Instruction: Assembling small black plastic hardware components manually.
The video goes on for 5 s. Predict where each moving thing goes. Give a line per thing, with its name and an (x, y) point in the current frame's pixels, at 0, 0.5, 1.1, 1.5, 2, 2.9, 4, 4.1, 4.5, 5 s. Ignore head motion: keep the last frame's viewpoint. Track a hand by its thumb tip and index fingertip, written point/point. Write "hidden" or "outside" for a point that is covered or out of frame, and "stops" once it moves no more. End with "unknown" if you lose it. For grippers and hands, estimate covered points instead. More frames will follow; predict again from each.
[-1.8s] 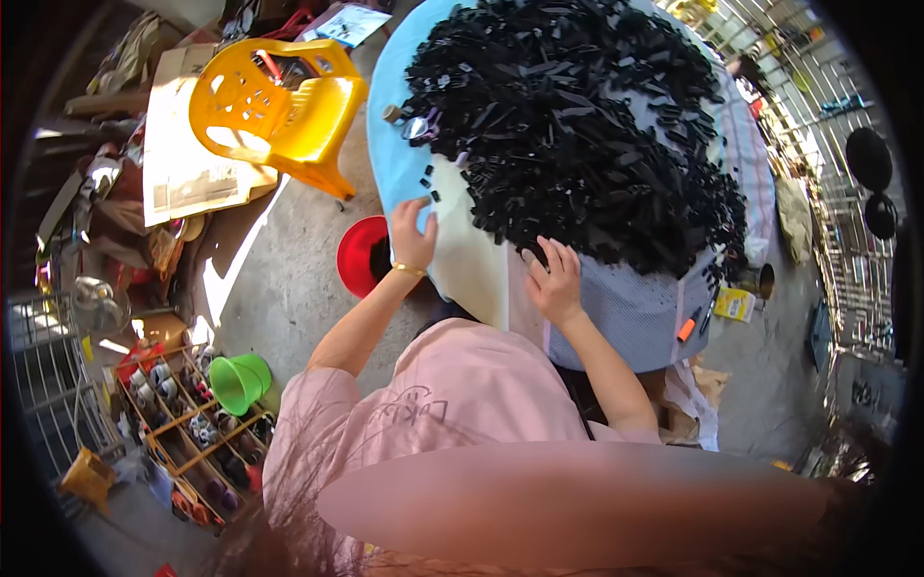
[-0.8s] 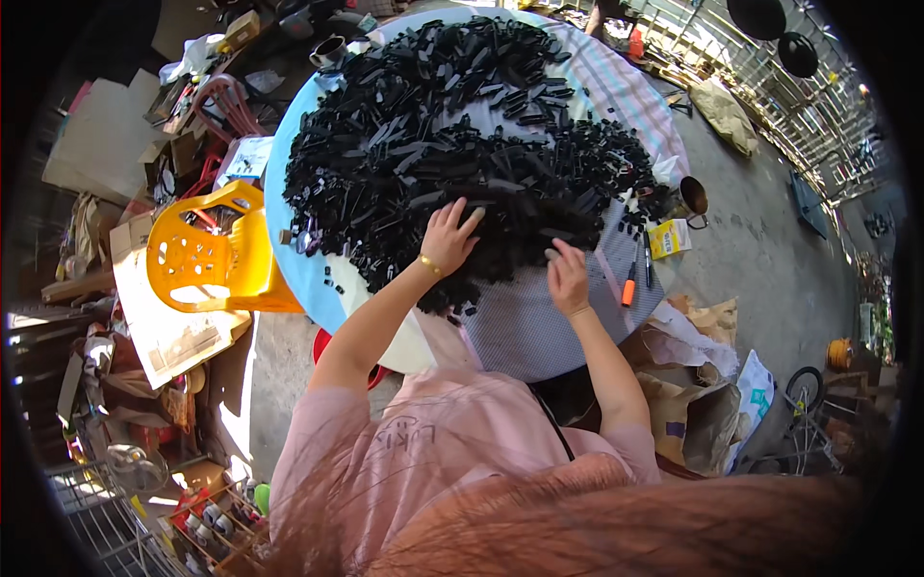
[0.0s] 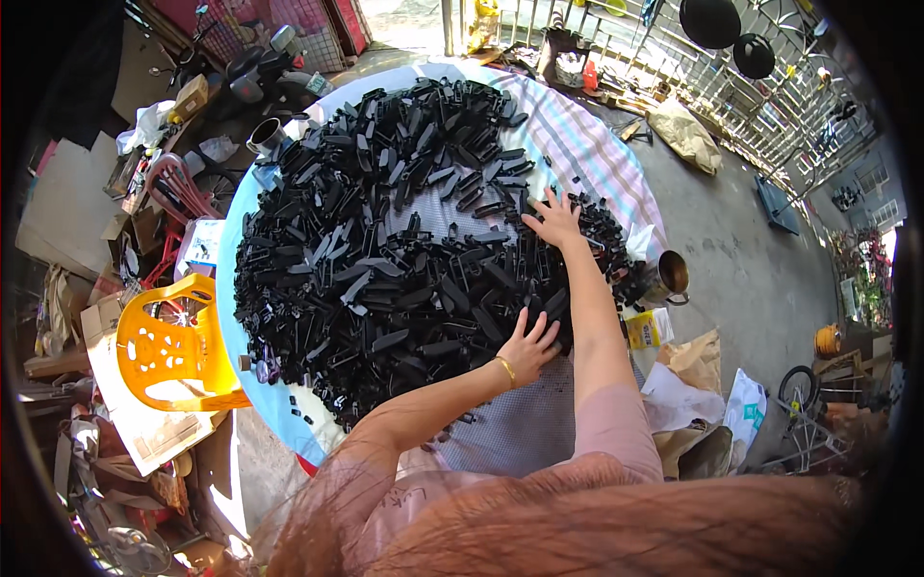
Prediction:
pile of black plastic parts: (397, 260) (398, 267) (392, 300) (387, 311) stops
long black plastic piece: hidden hidden hidden hidden (469, 419) (475, 458) (492, 464) (488, 464) (481, 473) (474, 478)
small black plastic clip: hidden hidden hidden hidden (541, 415) (485, 463) (512, 463) (504, 462) hidden hidden
left hand: (536, 374)/(556, 345) (500, 372)/(508, 358) (516, 420)/(517, 390) (490, 427)/(500, 409) (476, 431)/(484, 415) (471, 464)/(478, 444) (494, 441)/(509, 450) (490, 443)/(504, 443) (486, 455)/(489, 450) (475, 456)/(476, 453)
right hand: (525, 219)/(533, 205) (533, 295)/(538, 285) (567, 333)/(569, 323) (555, 372)/(547, 354) (535, 419)/(541, 412) (488, 459)/(489, 454) (512, 468)/(518, 471) (504, 469)/(510, 474) (493, 477)/(495, 475) (481, 476)/(483, 474)

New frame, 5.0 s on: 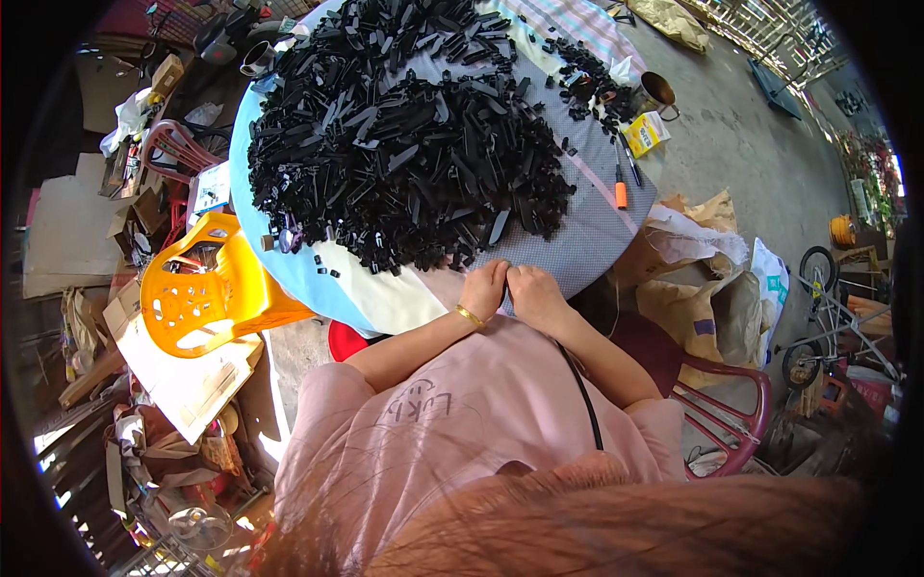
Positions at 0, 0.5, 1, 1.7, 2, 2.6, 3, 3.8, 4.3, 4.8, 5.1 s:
long black plastic piece: (507, 290) (506, 267) (496, 276) (495, 269) (496, 268) (496, 276) (503, 275) (498, 281) stops
long black plastic piece: hidden hidden hidden hidden hidden hidden hidden hidden (485, 225) (490, 250) (471, 245)
small black plastic clip: hidden hidden (555, 223) (510, 260) (508, 255) (508, 273) hidden hidden hidden hidden hidden
small black plastic clip: hidden hidden hidden hidden hidden hidden hidden hidden (551, 231) (504, 243) (499, 249)
left hand: (503, 263)/(504, 266) (500, 246)/(503, 248) (489, 252)/(505, 258) (495, 246)/(503, 242) (493, 241)/(505, 242) (497, 252)/(501, 246) (508, 258)/(505, 254) (520, 253)/(504, 235) (494, 235)/(486, 218) (487, 253)/(491, 234) (476, 231)/(480, 224)
right hand: (513, 285)/(514, 283) (517, 273)/(518, 262) (551, 227)/(556, 221) (508, 265)/(515, 260) (509, 258)/(519, 257) (505, 279)/(513, 274) (509, 289)/(516, 287) (551, 230)/(551, 225) (551, 240)/(554, 232) (505, 245)/(504, 236) (497, 251)/(502, 247)

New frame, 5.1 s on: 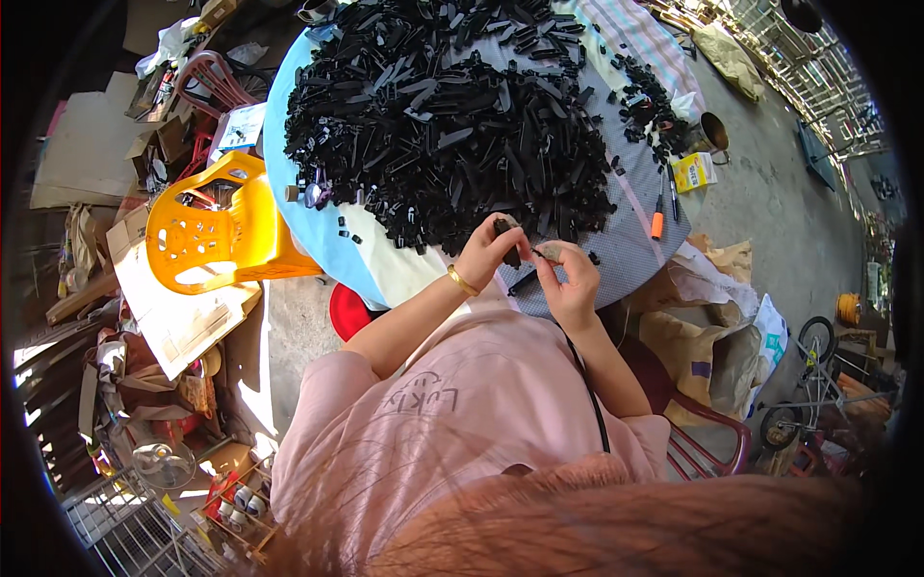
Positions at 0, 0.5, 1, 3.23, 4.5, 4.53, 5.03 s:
long black plastic piece: (508, 242) (525, 263) (519, 277) (523, 274) (538, 296) stops
long black plastic piece: hidden hidden hidden hidden (527, 227) (528, 228) (525, 246)
small black plastic clip: hidden hidden hidden hidden (604, 221) (604, 220) (556, 241)
left hand: (516, 229)/(521, 223) (519, 241)/(537, 237) (525, 260)/(529, 253) (526, 255)/(525, 255) (528, 238)/(523, 217) (526, 237)/(521, 217) (527, 248)/(530, 231)
right hand: (536, 255)/(542, 252) (540, 250)/(547, 250) (530, 274)/(538, 275) (532, 282)/(538, 275) (600, 224)/(604, 220) (601, 225)/(605, 221) (560, 242)/(560, 234)

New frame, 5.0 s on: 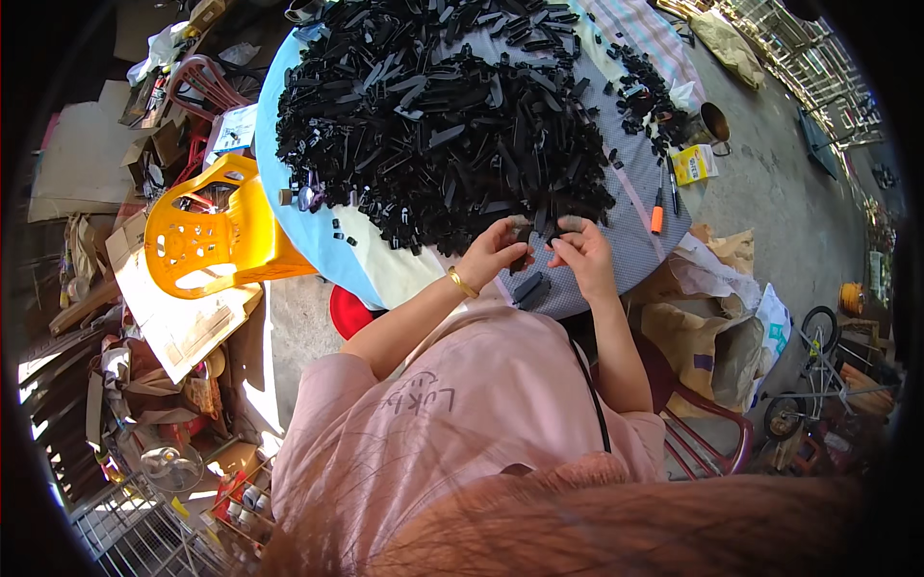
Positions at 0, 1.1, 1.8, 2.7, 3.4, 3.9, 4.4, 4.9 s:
long black plastic piece: (521, 245) (521, 262) (521, 276) (523, 273) (523, 266) (522, 284) (528, 261) hidden
small black plastic clip: (553, 239) (533, 247) hidden hidden hidden hidden hidden hidden
small black plastic clip: hidden hidden (570, 253) (571, 253) (541, 259) hidden hidden hidden
left hand: (523, 247)/(526, 229) (520, 247)/(528, 241) (527, 263)/(525, 261) (522, 252)/(538, 257) (518, 244)/(529, 250) (528, 266)/(522, 258) (537, 266)/(527, 250) (550, 223)/(535, 212)
right hand: (557, 241)/(557, 232) (535, 256)/(542, 254) (526, 273)/(533, 270) (572, 251)/(580, 250) (537, 265)/(542, 255) (527, 298)/(535, 294) (563, 255)/(563, 243) (594, 216)/(604, 210)

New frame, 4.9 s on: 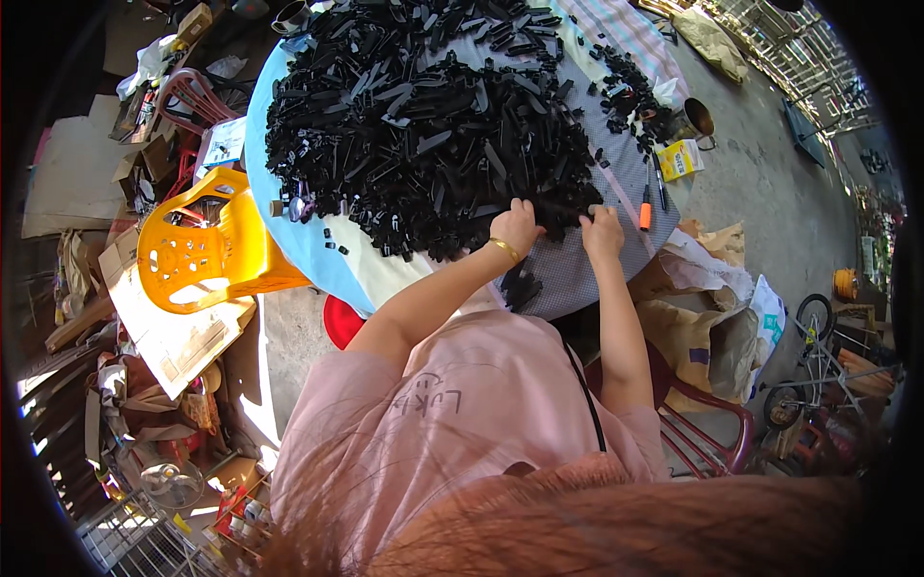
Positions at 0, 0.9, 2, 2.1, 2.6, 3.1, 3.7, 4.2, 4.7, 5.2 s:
long black plastic piece: (534, 219) (519, 249) (517, 266) (518, 269) (515, 269) (518, 271) (517, 260) (512, 266) (509, 255) (508, 275)
small black plastic clip: (586, 215) (540, 244) (528, 250) (528, 251) hidden hidden hidden hidden hidden hidden
small black plastic clip: hidden hidden hidden hidden hidden hidden hidden (597, 207) (525, 247) (522, 269)
left hand: (539, 225)/(524, 214) (518, 240)/(523, 237) (514, 247)/(514, 243) (518, 251)/(520, 249) (517, 257)/(517, 264) (517, 253)/(516, 249) (518, 245)/(527, 237) (508, 245)/(522, 249) (503, 238)/(514, 243) (511, 246)/(510, 246)
right hand: (582, 216)/(592, 210) (543, 246)/(545, 243) (529, 260)/(536, 263) (530, 263)/(538, 265) (526, 270)/(534, 271) (521, 265)/(526, 266) (526, 260)/(531, 257) (596, 209)/(606, 213) (524, 252)/(527, 244) (519, 274)/(524, 267)

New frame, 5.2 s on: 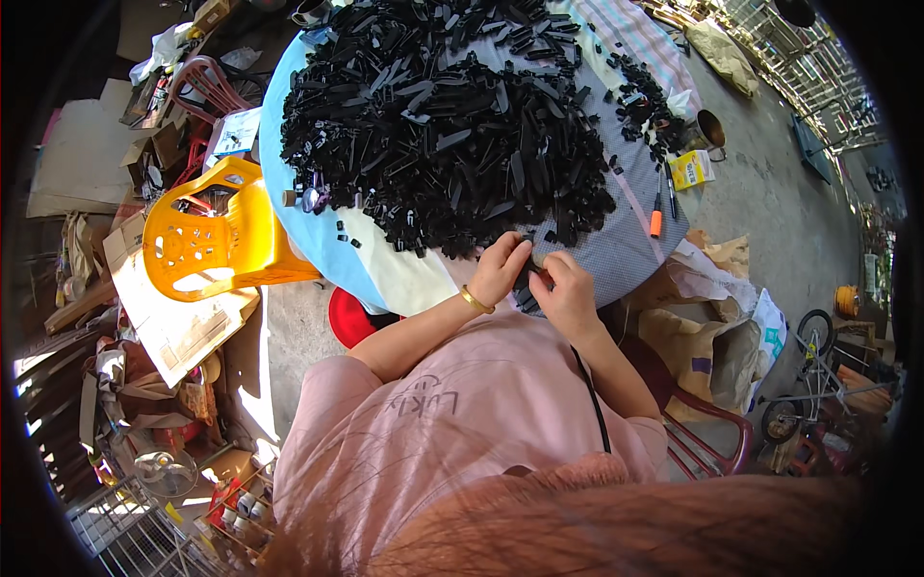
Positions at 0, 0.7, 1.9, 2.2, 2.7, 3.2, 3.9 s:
long black plastic piece: hidden hidden (516, 245) (520, 253) (522, 264) (522, 275) (525, 272)
small black plastic clip: hidden hidden (556, 235) (543, 241) (535, 244) hidden hidden
left hand: (526, 245)/(524, 246) (536, 271)/(526, 257) (521, 259)/(526, 238) (514, 240)/(529, 241) (523, 248)/(536, 242) (522, 263)/(520, 267) (529, 261)/(530, 277)
right hand: (534, 273)/(539, 266) (555, 270)/(557, 266) (552, 241)/(553, 230) (542, 242)/(539, 229) (540, 250)/(543, 246) (525, 277)/(533, 277) (534, 276)/(557, 274)

